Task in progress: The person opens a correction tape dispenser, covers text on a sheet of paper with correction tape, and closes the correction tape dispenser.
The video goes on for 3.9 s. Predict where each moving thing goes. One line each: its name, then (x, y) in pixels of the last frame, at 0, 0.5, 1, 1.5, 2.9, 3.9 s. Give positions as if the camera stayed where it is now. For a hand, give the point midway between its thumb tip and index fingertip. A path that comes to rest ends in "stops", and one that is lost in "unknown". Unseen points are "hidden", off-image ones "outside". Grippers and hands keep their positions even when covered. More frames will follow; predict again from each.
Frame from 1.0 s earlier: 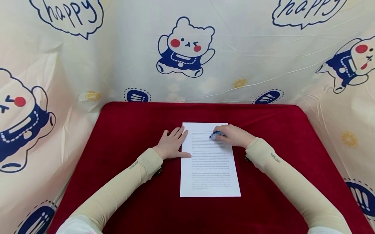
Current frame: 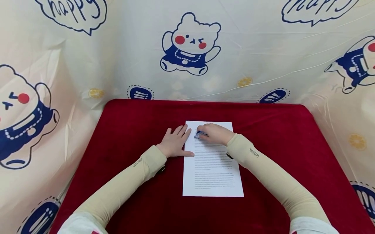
blue correction tape dispenser: (200, 134) (199, 135) (199, 135) (202, 135) (209, 135) (209, 135)
right hand: (193, 136) (193, 136) (194, 136) (197, 136) (202, 136) (204, 136)

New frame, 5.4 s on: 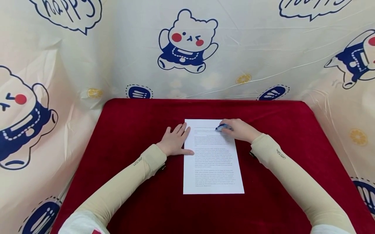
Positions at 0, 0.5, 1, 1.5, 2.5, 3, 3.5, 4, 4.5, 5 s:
blue correction tape dispenser: (223, 127) (229, 130) (230, 134) (226, 133) (207, 134) (202, 135) (200, 136) (199, 136) (200, 137) (203, 136)
right hand: (215, 129) (221, 132) (223, 136) (219, 136) (200, 136) (195, 137) (195, 137) (194, 136) (195, 136) (197, 136)

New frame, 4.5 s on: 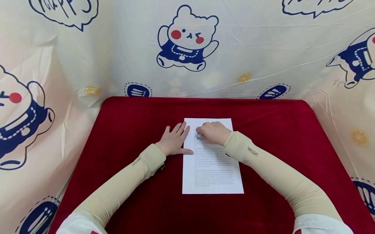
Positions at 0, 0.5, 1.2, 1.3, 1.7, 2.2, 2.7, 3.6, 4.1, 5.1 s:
blue correction tape dispenser: (200, 136) (203, 135) (208, 135) (208, 135) (211, 135) (215, 135) (218, 135) (225, 135) (229, 135) (235, 134)
right hand: (195, 135) (197, 136) (203, 136) (204, 136) (206, 136) (210, 136) (213, 136) (221, 137) (224, 136) (228, 137)

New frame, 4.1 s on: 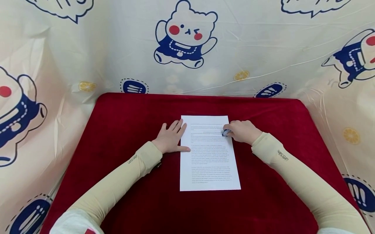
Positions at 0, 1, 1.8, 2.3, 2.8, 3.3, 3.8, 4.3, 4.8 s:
blue correction tape dispenser: (226, 133) (231, 132) (211, 130) (201, 134) (197, 135) (194, 136) (193, 136) (195, 136) (201, 136)
right hand: (221, 134) (225, 135) (205, 134) (194, 137) (191, 138) (189, 138) (189, 136) (191, 136) (196, 136)

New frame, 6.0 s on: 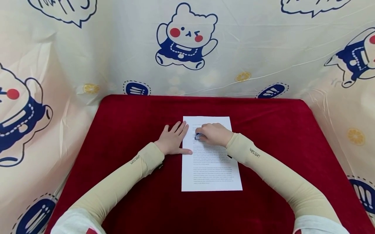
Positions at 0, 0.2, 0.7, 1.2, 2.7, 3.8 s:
blue correction tape dispenser: (199, 136) (199, 136) (201, 136) (206, 136) (219, 136) (231, 136)
right hand: (194, 138) (194, 138) (196, 139) (201, 139) (213, 139) (225, 138)

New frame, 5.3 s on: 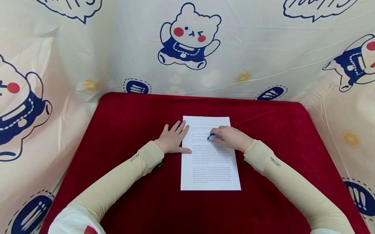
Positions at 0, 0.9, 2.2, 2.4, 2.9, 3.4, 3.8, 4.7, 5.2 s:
blue correction tape dispenser: (213, 136) (212, 130) (227, 137) (226, 137) (225, 137) (228, 138) (232, 138) (210, 134) (198, 137)
right hand: (207, 140) (204, 133) (219, 140) (219, 140) (221, 141) (223, 140) (226, 140) (204, 138) (193, 140)

